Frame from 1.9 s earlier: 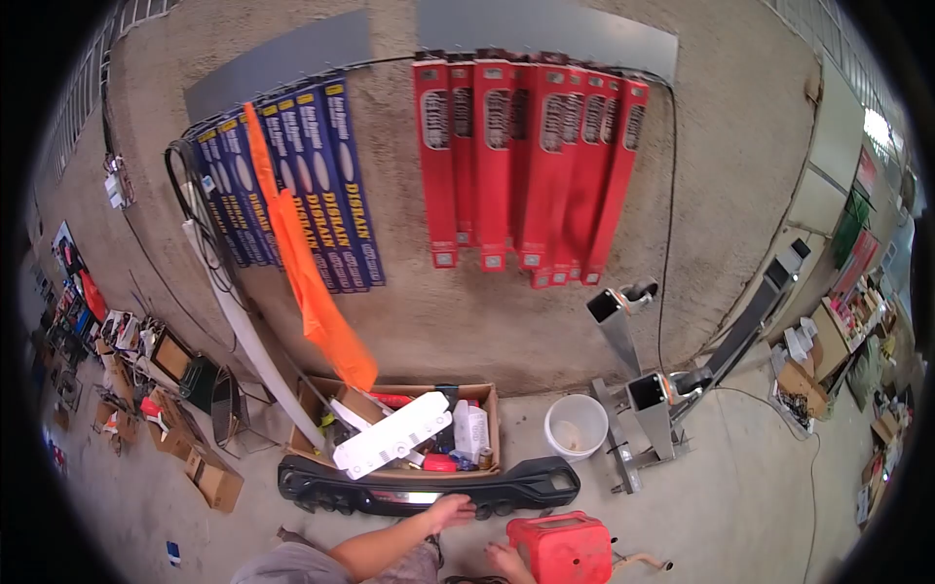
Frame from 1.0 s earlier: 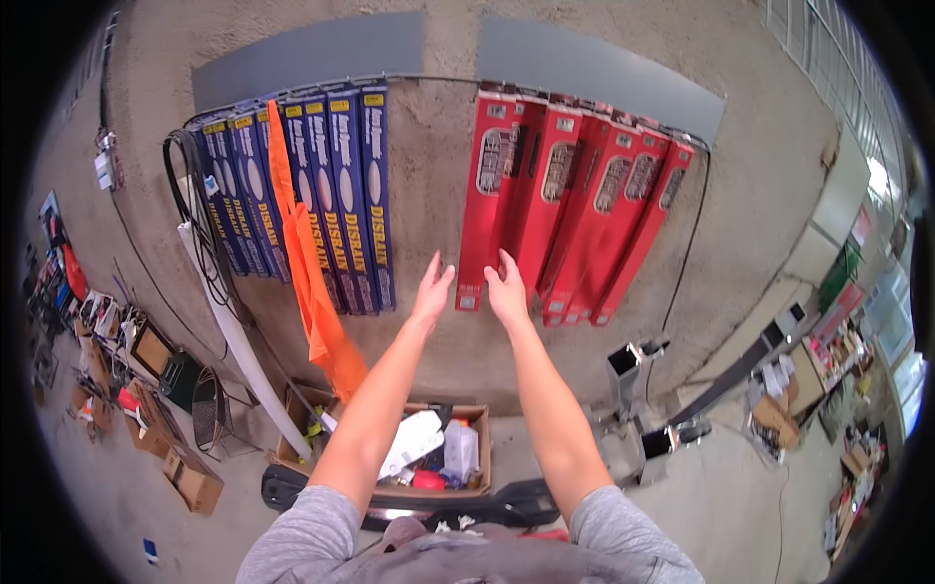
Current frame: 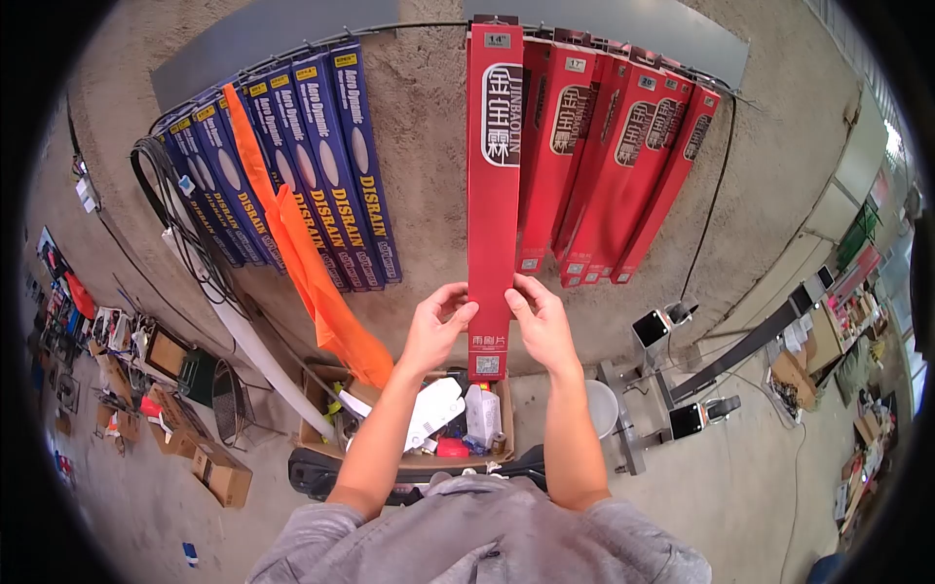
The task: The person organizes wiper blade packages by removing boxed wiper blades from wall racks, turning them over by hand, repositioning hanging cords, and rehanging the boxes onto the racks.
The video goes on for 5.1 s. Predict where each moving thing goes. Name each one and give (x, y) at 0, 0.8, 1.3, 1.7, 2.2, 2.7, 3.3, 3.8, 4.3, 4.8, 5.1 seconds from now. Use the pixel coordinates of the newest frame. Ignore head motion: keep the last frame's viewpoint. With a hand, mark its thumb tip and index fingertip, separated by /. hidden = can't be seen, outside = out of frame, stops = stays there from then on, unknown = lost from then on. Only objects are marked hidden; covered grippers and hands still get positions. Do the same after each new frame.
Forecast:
red wiper blade box: (494, 197) (525, 226) (515, 149) (477, 125) (464, 149) (527, 138) (509, 159) (500, 163) (493, 163) (487, 174) (479, 180)
left hand: (475, 305)/(475, 289) (495, 319)/(494, 298) (488, 219)/(488, 207) (464, 178)/(468, 171) (472, 216)/(449, 195) (518, 312)/(501, 279) (492, 292)/(475, 235) (488, 277)/(471, 225) (475, 295)/(463, 246) (469, 304)/(458, 260) (467, 311)/(459, 270)
right hand: (509, 291)/(505, 275) (540, 305)/(529, 287) (551, 205)/(530, 195) (520, 240)/(542, 204) (494, 291)/(520, 243) (553, 312)/(509, 286) (542, 317)/(502, 307) (506, 331)/(500, 308) (490, 339)/(487, 318) (482, 342)/(481, 324) (481, 346)/(480, 330)

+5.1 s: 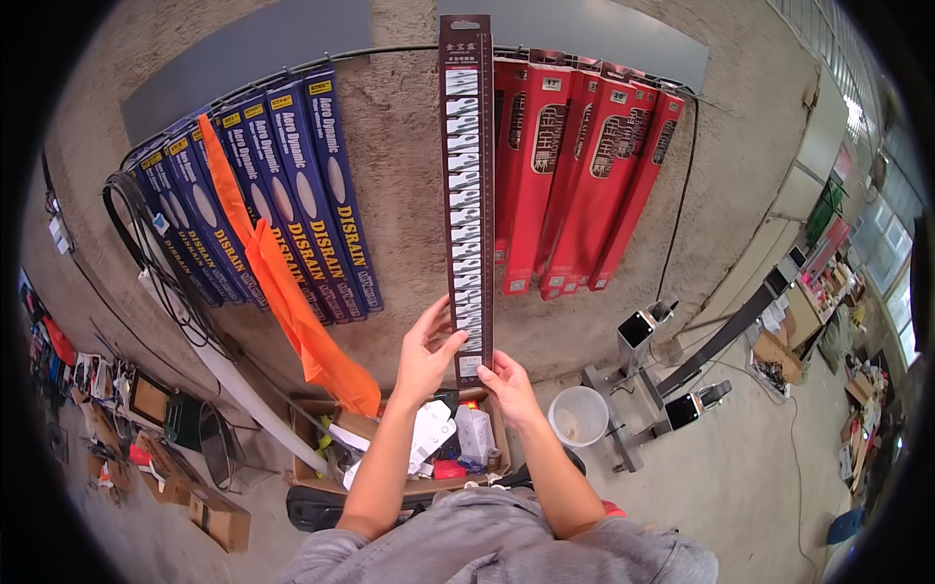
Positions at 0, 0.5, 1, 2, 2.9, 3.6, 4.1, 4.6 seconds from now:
red wiper blade box: (467, 204) (463, 194) (482, 175) (492, 203) (468, 173) stops
left hand: (465, 334)/(451, 295) (491, 344)/(452, 287) (493, 338)/(471, 285) (487, 326)/(473, 286) (458, 247)/(447, 227) (446, 286)/(432, 273) (386, 335)/(374, 325) (337, 315)/(340, 303)
right hand: (479, 367)/(475, 351) (478, 367)/(485, 348) (496, 350)/(508, 329) (493, 346)/(499, 327) (468, 286)/(478, 270) (449, 280)/(473, 252) (418, 261)/(433, 234) (348, 201)/(367, 191)

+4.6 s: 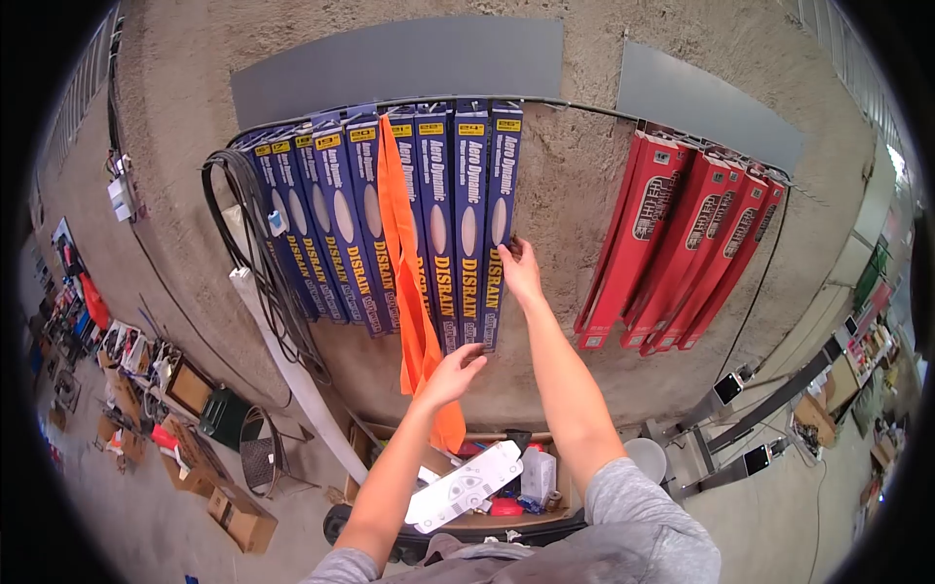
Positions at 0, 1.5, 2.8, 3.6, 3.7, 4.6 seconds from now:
blue Disrain wiper blade box: (500, 229) (510, 306) (513, 309) (502, 297) (504, 298) (515, 299)
left hand: (487, 358)/(484, 345) (490, 390)/(489, 369) (497, 389)/(492, 365) (504, 366)/(498, 366) (506, 366)/(499, 367) (510, 387)/(502, 383)
right hand: (503, 244)/(517, 235) (523, 305)/(517, 287) (522, 332)/(517, 311) (555, 157)/(557, 152) (577, 115)/(559, 115) (499, 323)/(541, 287)

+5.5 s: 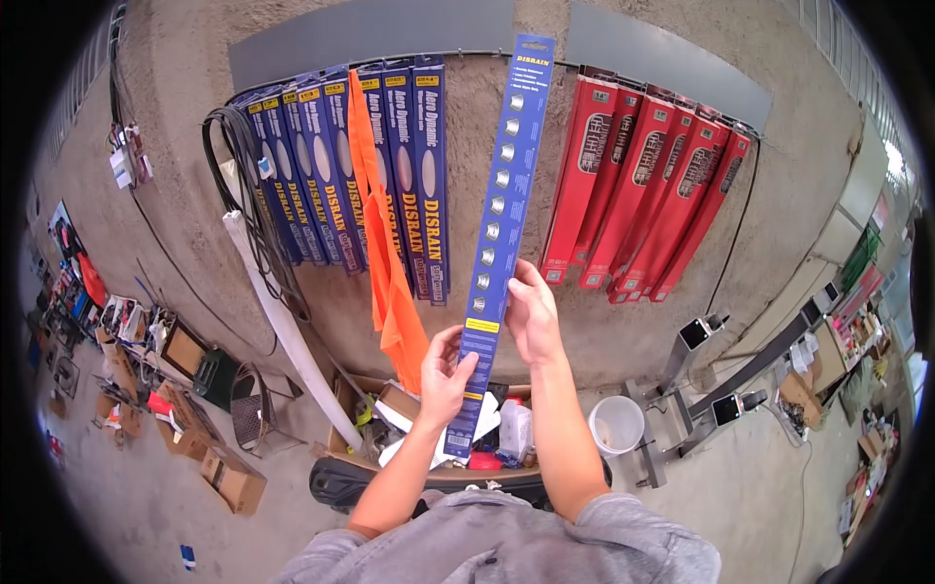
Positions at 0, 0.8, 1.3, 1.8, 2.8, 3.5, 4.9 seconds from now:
blue Disrain wiper blade box: (501, 241) (437, 291) (439, 323) (431, 335) (465, 354) (442, 350) (440, 366)
left hand: (477, 355)/(467, 327) (469, 339)/(466, 313) (392, 335)/(394, 322) (366, 345)/(373, 336) (460, 374)/(457, 357) (409, 362)/(405, 344) (327, 365)/(330, 332)
right hand: (514, 283)/(503, 258) (522, 337)/(507, 311) (594, 337)/(591, 327) (619, 338)/(641, 337) (642, 370)/(654, 366) (636, 367)/(657, 359) (625, 374)/(628, 354)

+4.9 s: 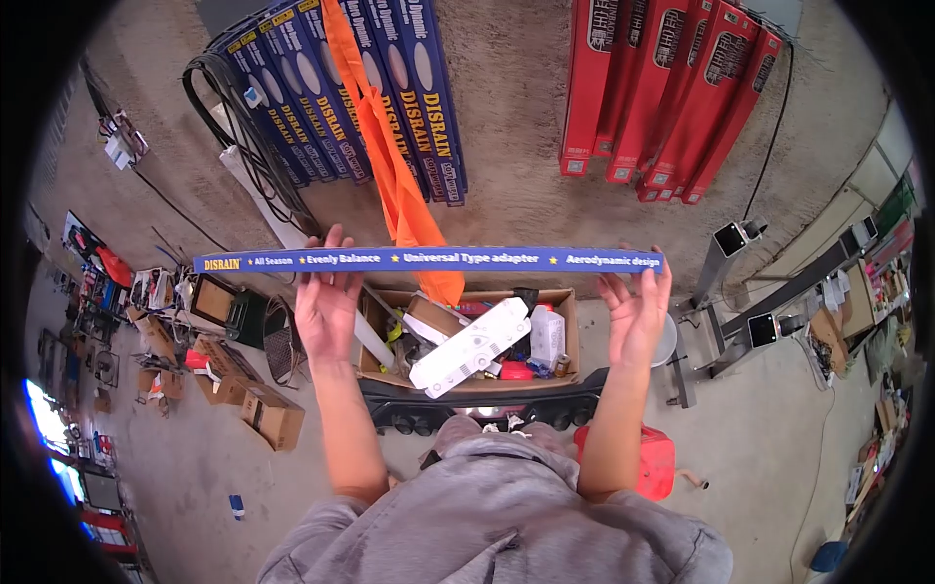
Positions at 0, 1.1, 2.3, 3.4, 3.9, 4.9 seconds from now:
blue Disrain wiper blade box: (435, 260) (426, 276) (458, 193) (443, 236) (421, 235) (453, 227)
left hand: (316, 273)/(319, 239) (321, 271)/(343, 253) (460, 233)/(441, 205) (307, 271)/(284, 244) (295, 271)/(269, 244) (307, 247)/(286, 222)
right hand: (653, 271)/(657, 248) (664, 274)/(642, 260) (468, 307)/(480, 257) (564, 222)/(549, 214) (552, 221)/(538, 213) (579, 230)/(565, 213)

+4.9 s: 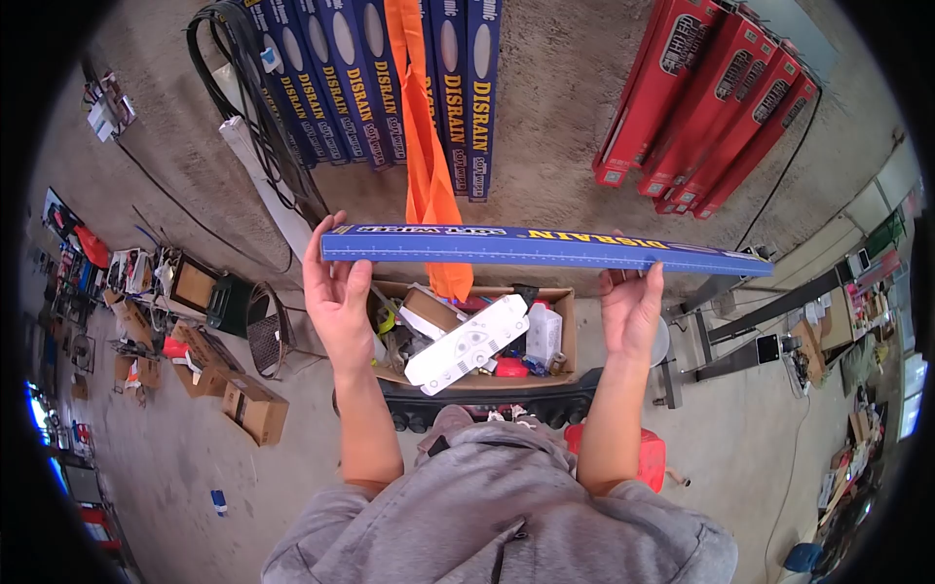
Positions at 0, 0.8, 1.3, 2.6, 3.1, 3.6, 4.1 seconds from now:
blue Disrain wiper blade box: (548, 248) (606, 253) (629, 265) (505, 197) (525, 111) (531, 86) (525, 90)
left hand: (362, 257)/(326, 220) (377, 257)/(383, 232) (357, 251)/(377, 237) (390, 334)/(396, 331) (479, 316)/(483, 315) (496, 303)/(500, 301) (495, 296)/(503, 296)
right hand: (661, 261)/(639, 238) (631, 262)/(629, 237) (659, 278)/(647, 243) (589, 136)/(589, 118) outside outside (547, 6)/outside

